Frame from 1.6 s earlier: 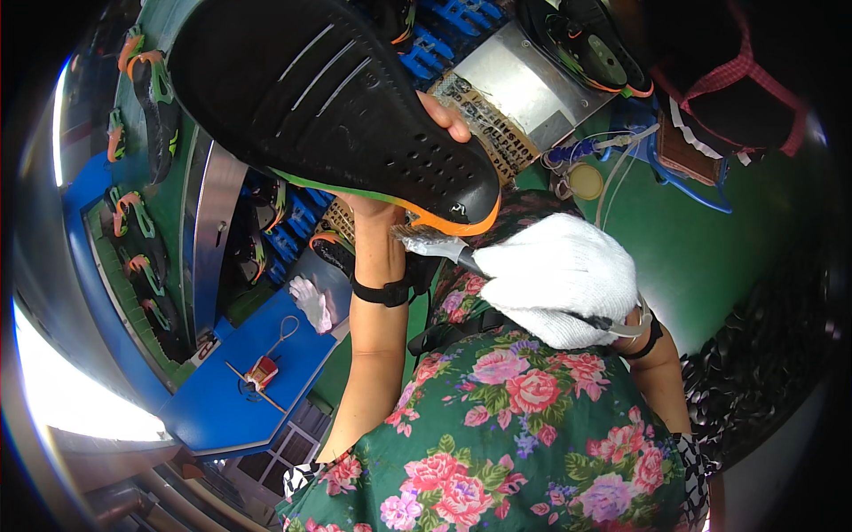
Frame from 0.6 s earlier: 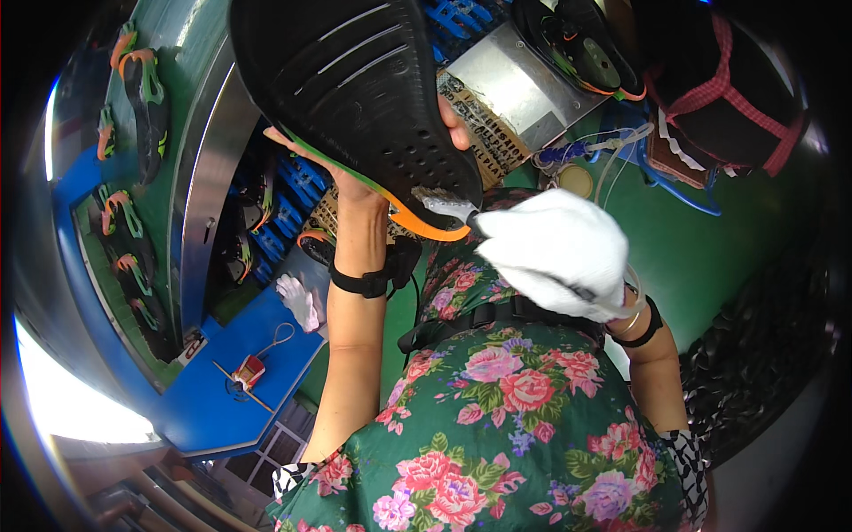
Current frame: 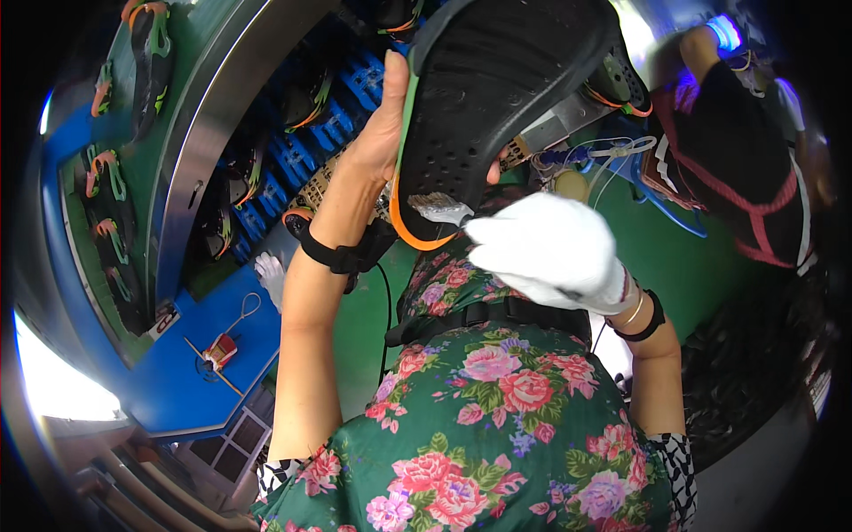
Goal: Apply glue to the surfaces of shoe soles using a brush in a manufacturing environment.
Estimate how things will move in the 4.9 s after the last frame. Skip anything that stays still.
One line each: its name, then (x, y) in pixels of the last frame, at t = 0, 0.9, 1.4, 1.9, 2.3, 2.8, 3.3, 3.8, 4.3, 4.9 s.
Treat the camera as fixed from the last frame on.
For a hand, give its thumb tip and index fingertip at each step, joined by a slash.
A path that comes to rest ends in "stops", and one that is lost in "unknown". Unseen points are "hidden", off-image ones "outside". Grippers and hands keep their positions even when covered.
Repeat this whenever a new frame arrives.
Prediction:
black shoe sole with orange and green trim: (477, 100) (450, 127) (438, 125) (446, 122) (447, 118) (434, 104) (413, 87) (384, 81) (381, 72) (444, 68)
glue brush with feed tube: (479, 226) (557, 161) (532, 184) (512, 139) (460, 147) (486, 126) (500, 166) (474, 204) (503, 186) (521, 218)
left hand: (358, 55)/(504, 95) (417, 111)/(472, 129) (353, 127)/(433, 124) (388, 124)/(483, 99) (402, 141)/(471, 121) (388, 119)/(477, 96) (370, 103)/(468, 65) (343, 96)/(444, 42) (328, 87)/(431, 25) (345, 92)/(478, 48)
right hand: (497, 267)/(476, 249) (530, 162)/(531, 136) (511, 193)/(506, 167) (522, 180)/(508, 151) (489, 183)/(468, 145) (497, 183)/(485, 140) (502, 192)/(503, 185) (478, 238)/(465, 218) (507, 224)/(504, 205) (521, 241)/(517, 221)

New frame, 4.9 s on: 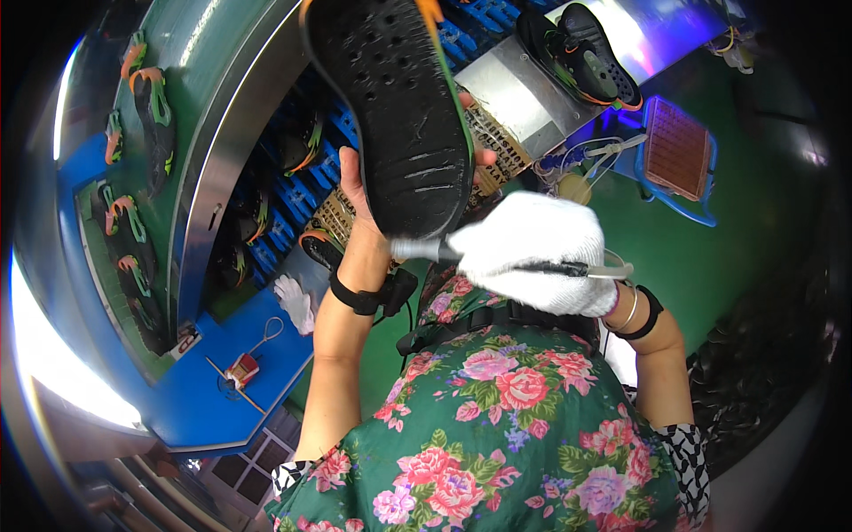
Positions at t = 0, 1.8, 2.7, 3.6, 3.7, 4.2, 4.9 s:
black shoe sole with orange and green trim: (399, 113) (444, 105) (426, 122) (367, 183) (376, 191) (370, 229) (385, 221)
glue brush with feed tube: (479, 255) (495, 243) (499, 255) (560, 162) (549, 160) (516, 153) (543, 137)
left hand: (311, 151)/(434, 85) (380, 104)/(463, 96) (373, 128)/(456, 111) (329, 205)/(415, 193) (340, 206)/(404, 185) (353, 234)/(346, 231) unknown
right hand: (483, 276)/(473, 260) (501, 255)/(496, 244) (490, 274)/(479, 259) (575, 162)/(574, 146) (558, 158)/(556, 146) (528, 153)/(521, 143) (546, 140)/(536, 130)

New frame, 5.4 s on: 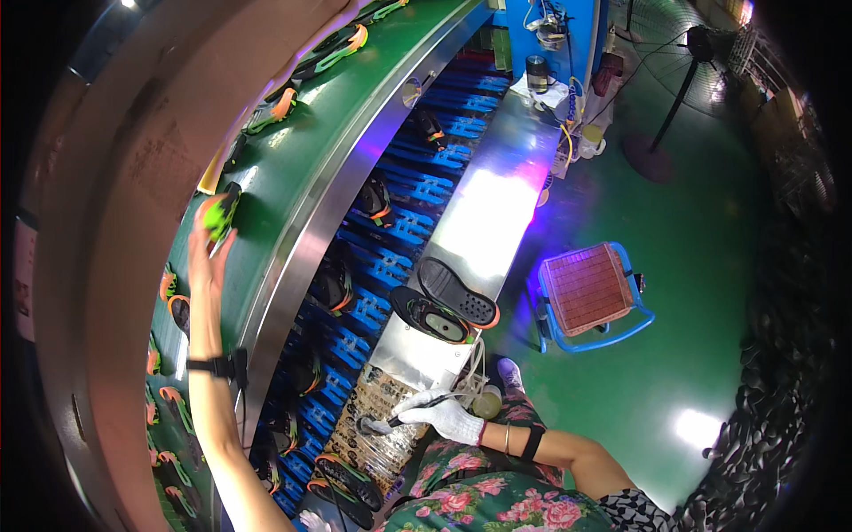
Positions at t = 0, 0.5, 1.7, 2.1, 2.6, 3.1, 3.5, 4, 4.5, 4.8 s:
black shoe sole with orange and green trim: (221, 213) (256, 428) (350, 437) (340, 420) (341, 415) (342, 413) (340, 416) (312, 426) (302, 423) (302, 419)
glue brush with feed tube: (403, 416) (396, 425) (329, 444) (311, 446) (323, 459) (325, 458) (333, 468) (347, 459) (354, 466) (354, 465)
left hand: (197, 223)/(207, 217) (255, 429)/(250, 393) (320, 455)/(354, 417) (323, 453)/(344, 420) (334, 436)/(370, 409) (328, 435)/(366, 408) (332, 438)/(351, 415) (303, 444)/(355, 424) (285, 447)/(331, 421) (284, 445)/(334, 413)
right hand: (404, 417)/(397, 410) (401, 425)/(393, 419) (336, 459)/(321, 452) (327, 463)/(310, 455) (342, 471)/(323, 464) (340, 473)/(321, 464) (352, 479)/(331, 473) (363, 476)/(344, 470) (364, 476)/(348, 469) (368, 478)/(354, 473)

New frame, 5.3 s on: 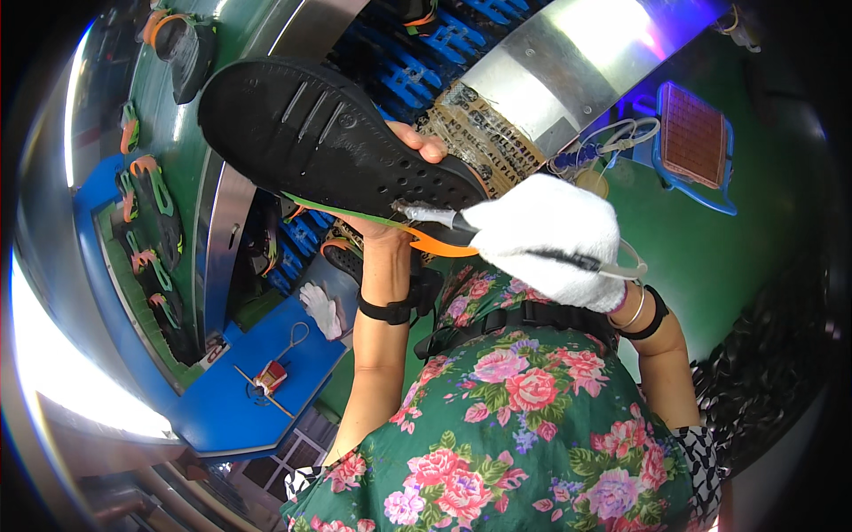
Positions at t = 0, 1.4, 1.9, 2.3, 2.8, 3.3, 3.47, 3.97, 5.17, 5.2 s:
black shoe sole with orange and green trim: (339, 153) (373, 102) (401, 118) (408, 116) (399, 112) (396, 103) (399, 101) (409, 100) (406, 105) (404, 107)
glue brush with feed tube: (486, 231) (522, 212) (535, 209) (538, 207) (543, 203) (546, 186) (551, 184) (567, 194) (573, 208) (572, 209)
left hand: (300, 189)/(388, 131) (300, 144)/(402, 101) (325, 131)/(428, 94) (329, 130)/(409, 79) (326, 129)/(411, 78) (327, 116)/(406, 69) (325, 116)/(406, 67) (330, 116)/(418, 66) (317, 131)/(438, 87) (314, 133)/(436, 87)
right hand: (497, 253)/(487, 238) (522, 229)/(524, 214) (518, 221)/(523, 212) (518, 217)/(521, 206) (525, 217)/(525, 202) (526, 202)/(526, 183) (530, 200)/(527, 179) (543, 207)/(543, 184) (557, 228)/(556, 205) (556, 228)/(555, 205)

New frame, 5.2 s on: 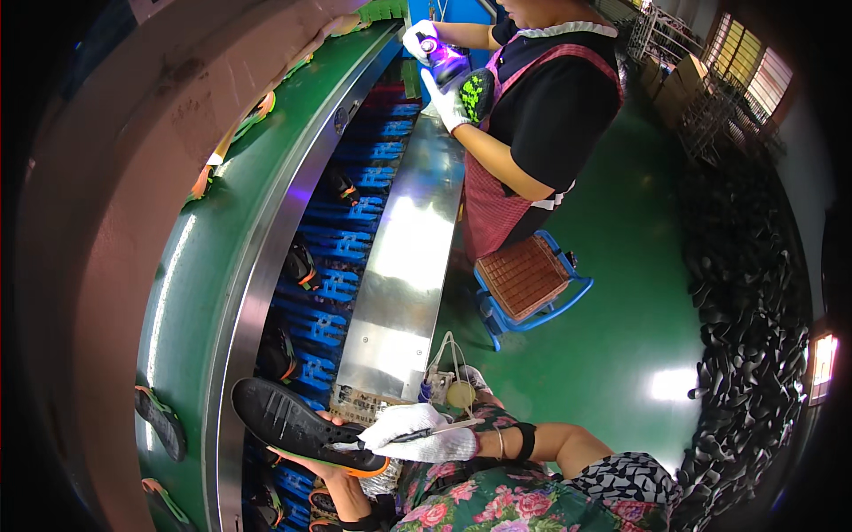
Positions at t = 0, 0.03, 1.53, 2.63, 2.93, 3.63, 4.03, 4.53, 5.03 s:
black shoe sole with orange and green trim: (304, 428) (303, 430) (280, 336) (267, 297) (268, 298) (276, 358) (273, 441) (284, 476) (296, 453)
glue brush with feed tube: (386, 440) (386, 441) (397, 281) (384, 235) (385, 235) (377, 309) (355, 428) (353, 471) (369, 449)
left hand: (271, 452)/(313, 414) (270, 453)/(312, 415) (255, 335)/(297, 306) (287, 278)/(327, 264) (290, 277)/(330, 264) (272, 334)/(313, 302) (256, 462)/(283, 420) (268, 503)/(286, 456) (273, 486)/(299, 429)
right hand: (385, 452)/(376, 444) (384, 452)/(376, 444) (396, 293)/(386, 282) (374, 236)/(362, 234) (380, 238)/(367, 236) (369, 322)/(359, 312) (349, 440)/(340, 434) (351, 478)/(336, 473) (376, 453)/(360, 449)

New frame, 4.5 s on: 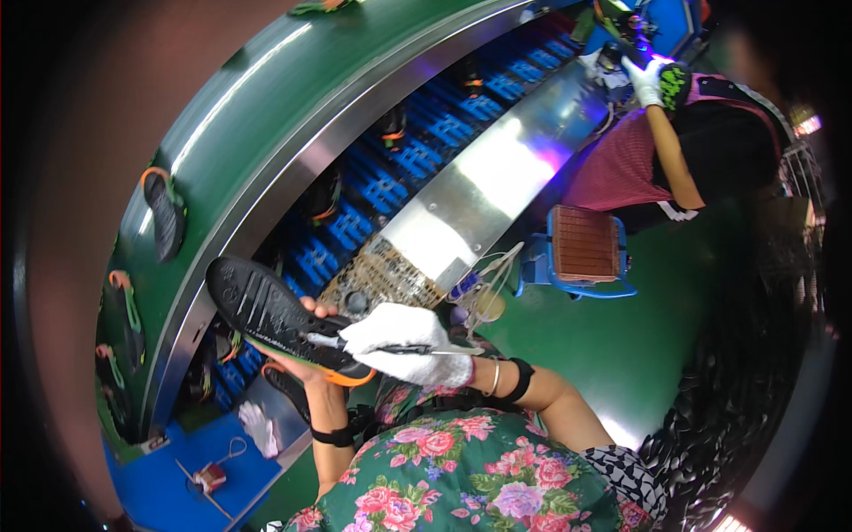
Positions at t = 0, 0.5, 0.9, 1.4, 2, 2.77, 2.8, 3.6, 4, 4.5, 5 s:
black shoe sole with orange and green trim: (284, 319) (314, 300) (322, 294) (311, 274) (317, 270) (298, 259) (297, 258) (301, 248) (306, 246) (308, 247) (308, 254)
glue brush with feed tube: (373, 346) (408, 331) (416, 338) (417, 325) (435, 308) (412, 314) (411, 314) (416, 310) (413, 319) (407, 321) (406, 329)
left hand: (249, 343)/(297, 299) (265, 325)/(334, 276) (281, 319)/(348, 273) (265, 309)/(334, 249) (273, 303)/(341, 245) (248, 301)/(334, 246) (247, 302)/(333, 246) (250, 293)/(331, 227) (251, 287)/(330, 222) (255, 288)/(334, 224) (269, 280)/(344, 241)
right hand: (365, 353)/(355, 341) (410, 339)/(401, 327) (424, 352)/(414, 344) (420, 329)/(414, 322) (441, 316)/(435, 308) (416, 318)/(412, 311) (415, 319)/(411, 312) (423, 319)/(413, 307) (425, 335)/(409, 325) (420, 342)/(405, 334) (426, 349)/(409, 339)

